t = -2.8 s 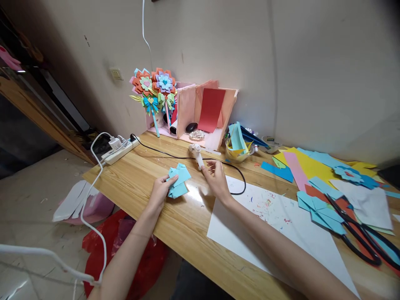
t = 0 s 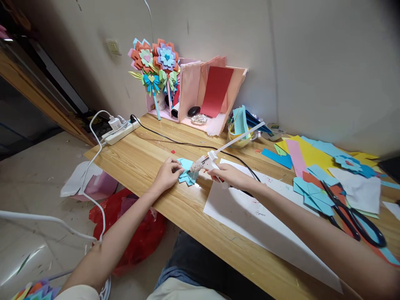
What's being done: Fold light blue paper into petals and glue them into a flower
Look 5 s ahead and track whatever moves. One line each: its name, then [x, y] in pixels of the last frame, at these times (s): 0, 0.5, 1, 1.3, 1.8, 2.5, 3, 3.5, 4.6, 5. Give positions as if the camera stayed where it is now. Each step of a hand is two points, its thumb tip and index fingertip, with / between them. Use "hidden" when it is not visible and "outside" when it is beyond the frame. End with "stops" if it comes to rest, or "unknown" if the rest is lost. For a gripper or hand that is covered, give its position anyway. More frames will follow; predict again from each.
white hot glue gun: [208, 162] [209, 162] [216, 166] [217, 164] [223, 155] [200, 134] stops
light blue paper half-flower: [314, 196] [314, 196] [314, 196] [314, 196] [314, 196] [314, 196] [314, 196] [314, 188] [292, 195] [290, 197]
left hand: [184, 169]/[184, 172] [185, 171]/[184, 173] [187, 173]/[184, 173] [188, 174]/[184, 173] [185, 174]/[182, 174] [182, 169]/[177, 159] [228, 166]/[231, 165] [318, 181]/[305, 180] [291, 192]/[279, 178] [288, 187]/[280, 188]
right hand: [208, 171]/[215, 179] [208, 171]/[215, 180] [216, 173]/[216, 183] [217, 172]/[217, 181] [221, 162]/[218, 170] [197, 138]/[199, 137] [238, 162]/[236, 155] [314, 194]/[317, 183] [314, 196]/[304, 189] [310, 192]/[303, 192]

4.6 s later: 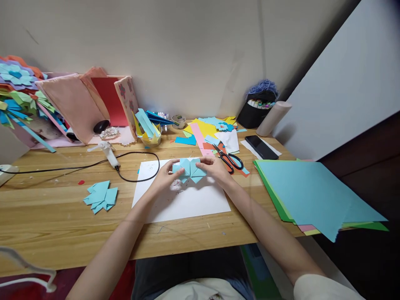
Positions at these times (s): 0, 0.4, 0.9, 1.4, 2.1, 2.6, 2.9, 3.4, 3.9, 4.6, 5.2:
white hot glue gun: [107, 151] [107, 151] [107, 151] [107, 151] [107, 151] [107, 151] [107, 151] [107, 151] [107, 151] [128, 145] [148, 154]
light blue paper half-flower: [189, 170] [188, 172] [189, 174] [186, 176] [162, 185] [146, 188] [144, 187] [109, 188] [120, 198] [122, 196] [130, 193]
left hand: [185, 169]/[182, 161] [182, 166]/[183, 169] [183, 169]/[185, 171] [187, 174]/[184, 171] [162, 187]/[159, 168] [147, 192]/[146, 177] [146, 191]/[145, 176] [90, 191]/[109, 188] [116, 201]/[113, 194] [116, 199]/[109, 185] [125, 194]/[119, 191]
right hand: [196, 164]/[195, 162] [194, 163]/[194, 164] [194, 163]/[194, 164] [190, 169]/[189, 166] [162, 178]/[162, 179] [146, 173]/[147, 177] [145, 175]/[145, 178] [120, 199]/[113, 203] [124, 161]/[129, 155] [129, 155]/[132, 154] [152, 165]/[155, 169]

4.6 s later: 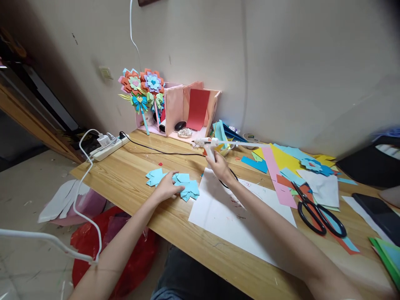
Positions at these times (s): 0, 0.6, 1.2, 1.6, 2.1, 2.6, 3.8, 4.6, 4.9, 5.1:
white hot glue gun: [208, 147] [225, 162] [228, 177] [222, 180] [217, 179] [218, 179] [200, 146] [190, 149] stops
light blue paper half-flower: [187, 187] [195, 188] [197, 188] [196, 188] [196, 187] [195, 187] [194, 185] [220, 182] [237, 176] [235, 178]
left hand: [184, 187]/[178, 173] [191, 187]/[187, 181] [194, 186]/[193, 189] [193, 184]/[192, 188] [193, 184]/[193, 188] [193, 187]/[193, 188] [190, 189]/[188, 175] [207, 183]/[221, 181] [221, 169]/[225, 159] [227, 170]/[228, 172]
right hand: [207, 156]/[206, 155] [226, 174]/[224, 178] [230, 189]/[229, 194] [225, 194]/[223, 198] [221, 191]/[227, 195] [224, 192]/[225, 197] [197, 155]/[195, 152] [230, 181]/[227, 187] [250, 177]/[248, 179] [245, 178]/[242, 179]

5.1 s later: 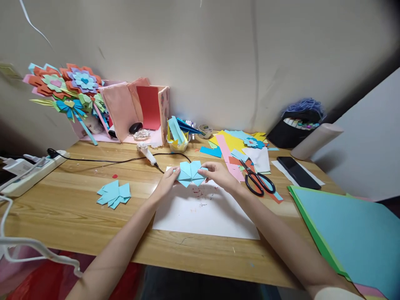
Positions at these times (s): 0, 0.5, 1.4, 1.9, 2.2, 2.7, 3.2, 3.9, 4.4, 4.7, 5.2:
light blue paper half-flower: [114, 194] [114, 194] [114, 194] [114, 194] [114, 194] [120, 195] [126, 195] [164, 194] [198, 177] [198, 180] [197, 182]
light blue paper half-flower: [191, 173] [188, 174] [185, 185] [186, 184] [183, 189] [170, 186] [177, 185] [193, 178] [217, 169] [217, 173] [214, 179]
left hand: [181, 168]/[185, 168] [184, 174]/[185, 172] [185, 188]/[186, 184] [185, 186]/[187, 185] [187, 189]/[185, 189] [120, 207]/[115, 187] [127, 200]/[123, 194] [168, 198]/[162, 191] [202, 170]/[196, 175] [200, 173]/[197, 175] [198, 174]/[196, 176]
right hand: [198, 171]/[197, 173] [196, 171]/[194, 169] [192, 181]/[193, 184] [191, 180]/[192, 183] [187, 187]/[185, 185] [174, 184]/[176, 185] [183, 182]/[181, 182] [197, 177]/[196, 177] [222, 171]/[218, 167] [220, 173]/[216, 171] [215, 178]/[212, 175]

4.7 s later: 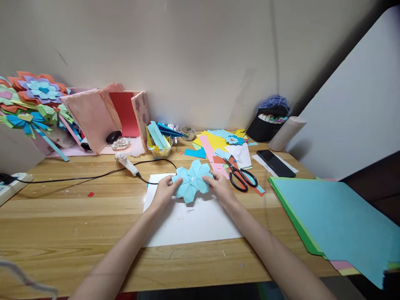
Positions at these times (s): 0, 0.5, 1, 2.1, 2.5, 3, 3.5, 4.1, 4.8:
light blue paper half-flower: [201, 176] [198, 183] [196, 186] [196, 185] [196, 185] stops
left hand: [183, 179]/[181, 181] [182, 180]/[181, 182] [181, 179]/[180, 181] [185, 186]/[182, 180] [185, 184]/[180, 177] [183, 183]/[179, 179] [193, 200]/[178, 173] [187, 189]/[176, 174] [188, 191]/[176, 172]
right hand: [203, 176]/[200, 174] [199, 182]/[196, 179] [197, 187]/[193, 182] [197, 185]/[195, 184] [196, 186]/[195, 184] [196, 186]/[195, 183] [198, 183]/[197, 181] stops

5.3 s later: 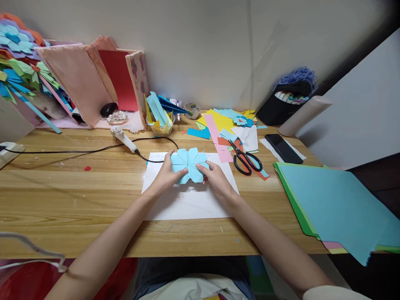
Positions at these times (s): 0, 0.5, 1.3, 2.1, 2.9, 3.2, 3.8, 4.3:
light blue paper half-flower: [198, 164] [199, 162] [202, 159] [204, 156] [203, 156] [202, 157] [200, 159] [200, 160]
right hand: [197, 163]/[196, 168] [198, 161]/[195, 163] [205, 159]/[202, 160] [209, 157]/[206, 158] [205, 159]/[203, 157] [204, 159]/[201, 155] [200, 161]/[198, 159] [201, 160]/[199, 167]

